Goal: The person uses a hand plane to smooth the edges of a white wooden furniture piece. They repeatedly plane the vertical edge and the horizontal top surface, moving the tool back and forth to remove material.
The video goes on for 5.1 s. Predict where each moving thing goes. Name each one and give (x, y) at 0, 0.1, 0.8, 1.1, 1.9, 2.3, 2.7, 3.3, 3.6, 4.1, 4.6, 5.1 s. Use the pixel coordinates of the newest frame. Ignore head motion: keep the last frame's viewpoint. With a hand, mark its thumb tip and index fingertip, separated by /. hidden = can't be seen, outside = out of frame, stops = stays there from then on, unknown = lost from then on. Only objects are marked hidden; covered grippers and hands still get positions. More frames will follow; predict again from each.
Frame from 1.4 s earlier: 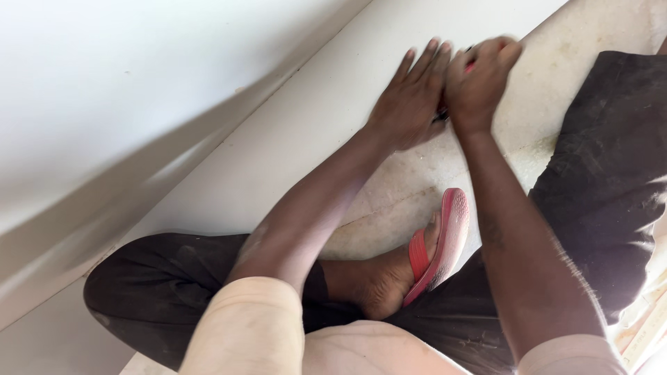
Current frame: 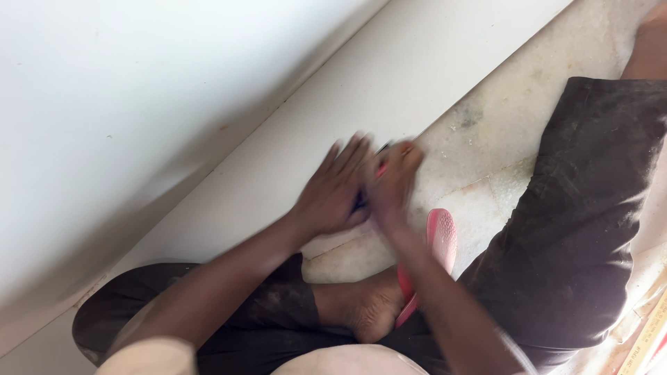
red and black metal hand plane: (376, 177) (430, 124) (338, 209) (458, 96) (460, 98) (349, 205) (418, 131) (335, 217) (465, 93) (330, 219) (383, 248) (393, 292)
left hand: (370, 205)/(371, 148) (412, 160)/(416, 102) (338, 242)/(332, 184) (441, 132)/(440, 74) (441, 136)/(441, 77) (350, 231)/(349, 175) (407, 162)/(406, 109) (333, 245)/(332, 190) (446, 136)/(445, 77) (326, 252)/(327, 195) (352, 290)/(370, 233) (378, 333)/(380, 274)
right hand: (378, 150)/(391, 151) (428, 99)/(440, 104) (332, 192)/(348, 186) (452, 73)/(464, 79) (454, 75)/(466, 81) (351, 183)/(371, 173) (417, 105)/(429, 109) (330, 200)/(344, 198) (461, 72)/(471, 77) (328, 198)/(342, 196) (379, 268)/(403, 222) (371, 318)/(374, 254)

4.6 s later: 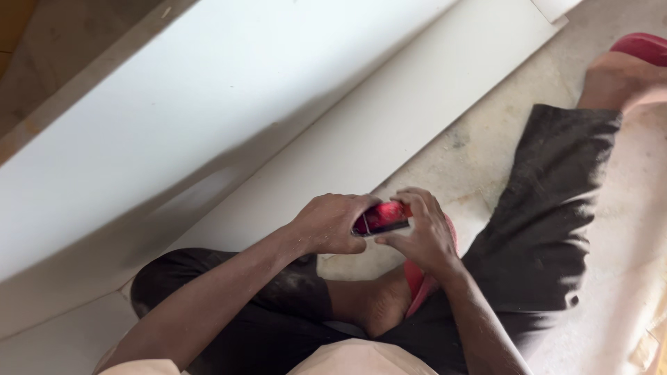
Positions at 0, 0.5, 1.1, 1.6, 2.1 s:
red and black metal hand plane: (380, 219) (389, 254) (397, 220) (302, 118) (184, 55)
left hand: (355, 246)/(370, 206) (374, 275)/(377, 237) (260, 190)/(266, 167) (126, 86)/outside outside/(115, 21)
right hand: (378, 238)/(396, 200) (372, 279)/(376, 232) (414, 245)/(389, 215) (270, 160)/(334, 82) (147, 53)/(244, 1)

